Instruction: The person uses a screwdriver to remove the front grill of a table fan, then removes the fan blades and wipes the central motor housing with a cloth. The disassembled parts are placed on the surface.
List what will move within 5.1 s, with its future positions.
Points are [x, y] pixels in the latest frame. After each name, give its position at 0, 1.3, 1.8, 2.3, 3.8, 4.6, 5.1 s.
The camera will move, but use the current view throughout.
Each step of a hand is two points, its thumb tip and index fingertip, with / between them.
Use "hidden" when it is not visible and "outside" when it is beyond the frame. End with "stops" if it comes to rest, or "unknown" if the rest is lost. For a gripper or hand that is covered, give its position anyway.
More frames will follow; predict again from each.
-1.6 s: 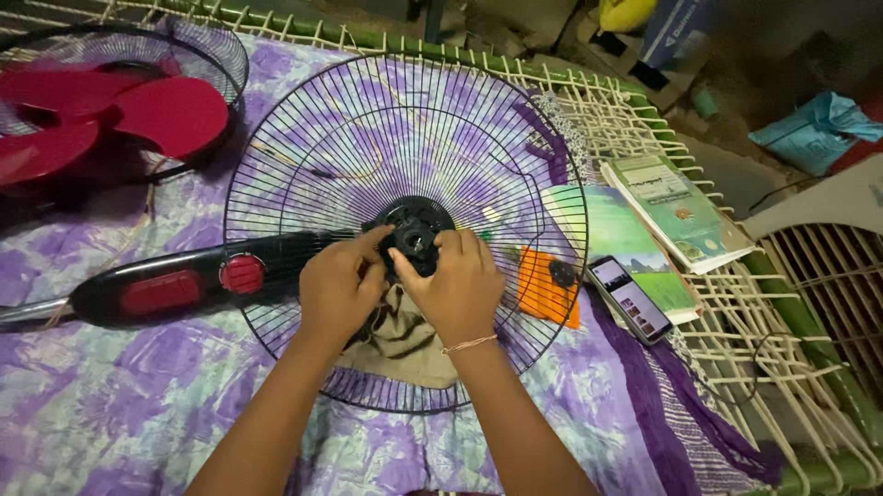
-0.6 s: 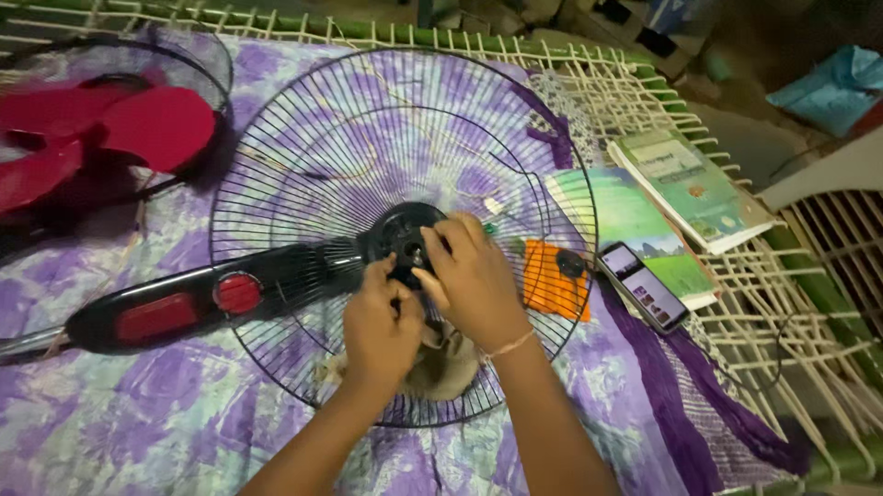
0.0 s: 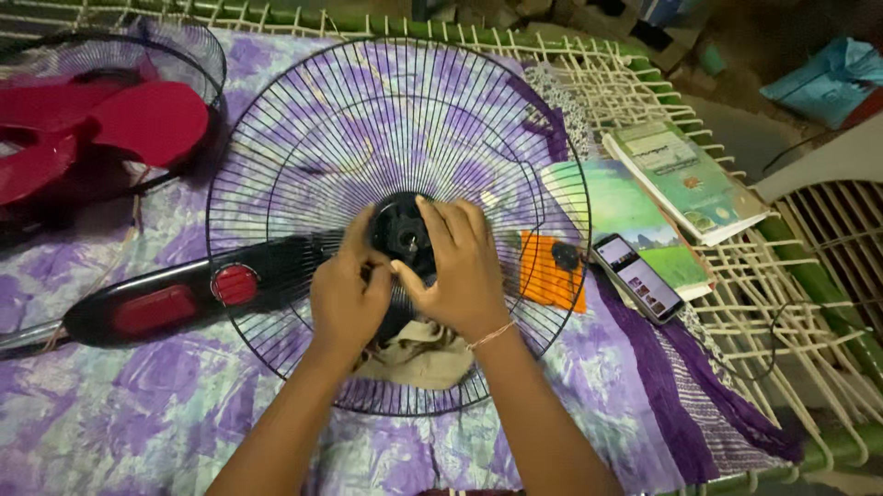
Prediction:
left hand: [381, 265]/[372, 212] [373, 267]/[386, 230] [393, 294]/[393, 239] [429, 313]/[396, 249] [367, 257]/[375, 219] [382, 256]/[398, 219] [386, 251]/[398, 223]
right hand: [404, 267]/[422, 204] [424, 259]/[422, 208] [442, 244]/[402, 209] [442, 225]/[435, 185] [403, 261]/[422, 199] [432, 254]/[440, 215] [420, 262]/[434, 234]

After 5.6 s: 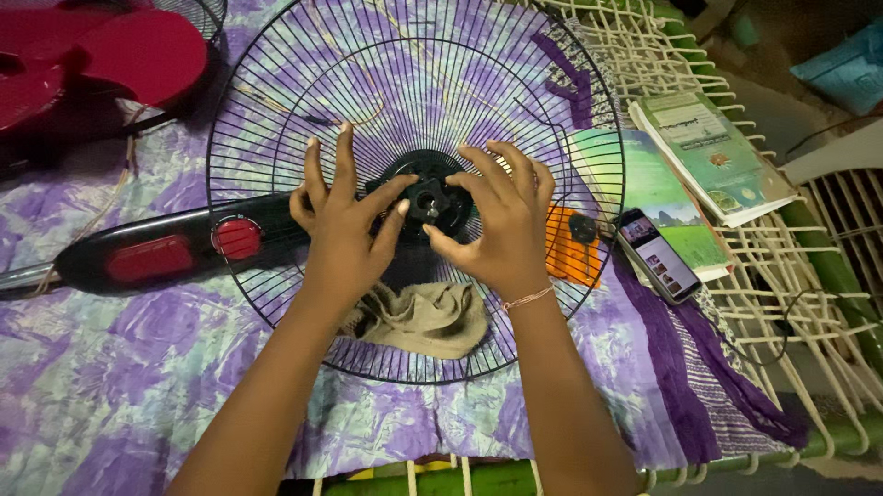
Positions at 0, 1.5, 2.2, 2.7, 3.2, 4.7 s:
left hand: [402, 211]/[412, 184] [415, 254]/[414, 218] [404, 240]/[406, 186] [429, 254]/[412, 215] [411, 235]/[409, 172] [397, 232]/[402, 204]
right hand: [434, 229]/[455, 189] [468, 192]/[468, 188] [441, 220]/[455, 183] [495, 167]/[513, 161] [418, 223]/[442, 181] [427, 222]/[452, 182]

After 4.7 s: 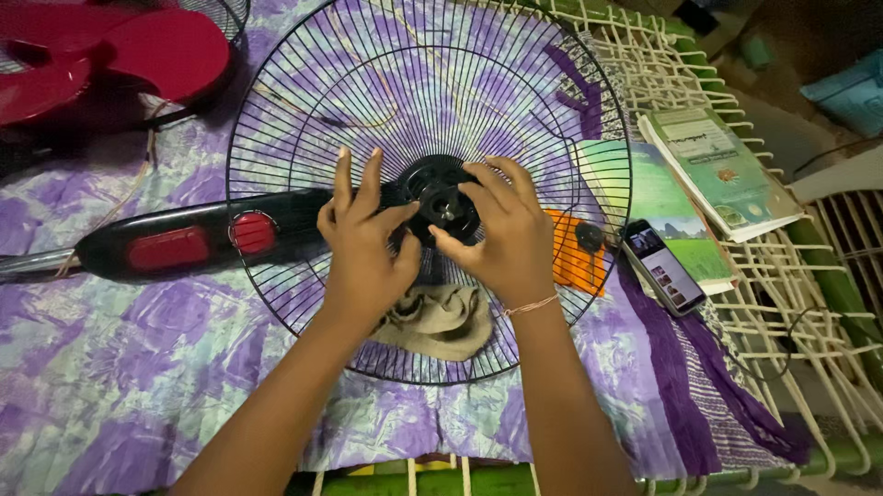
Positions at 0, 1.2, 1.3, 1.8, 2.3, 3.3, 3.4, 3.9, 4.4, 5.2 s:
left hand: [408, 237]/[415, 210] [462, 289]/[462, 277] [482, 307]/[489, 294] [401, 241]/[412, 198] [407, 246]/[414, 188] [408, 244]/[419, 210] [407, 245]/[419, 206] [423, 257]/[418, 183] [427, 264]/[421, 184] [433, 249]/[427, 181]
right hand: [439, 229]/[465, 192] [477, 196]/[480, 186] [471, 200]/[469, 188] [436, 240]/[458, 193] [422, 230]/[458, 179] [428, 232]/[458, 201] [427, 227]/[458, 199] [430, 238]/[436, 194] [448, 220]/[444, 185] [460, 210]/[448, 187]

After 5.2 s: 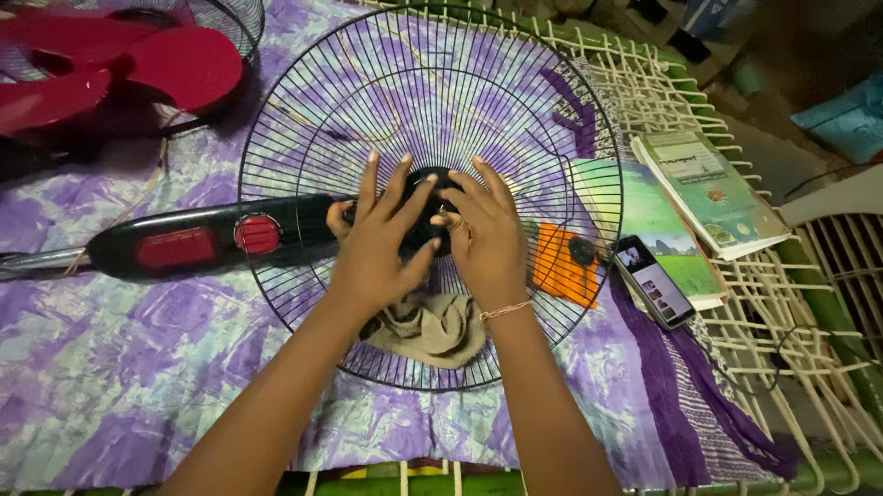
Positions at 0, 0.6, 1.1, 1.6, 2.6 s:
left hand: [432, 251]/[428, 185] [438, 239]/[408, 210] [422, 239]/[408, 208] [430, 262]/[433, 188] [422, 246]/[416, 204]
right hand: [458, 214]/[447, 192] [444, 249]/[456, 199] [413, 238]/[455, 206] [429, 239]/[446, 195] [456, 232]/[470, 220]

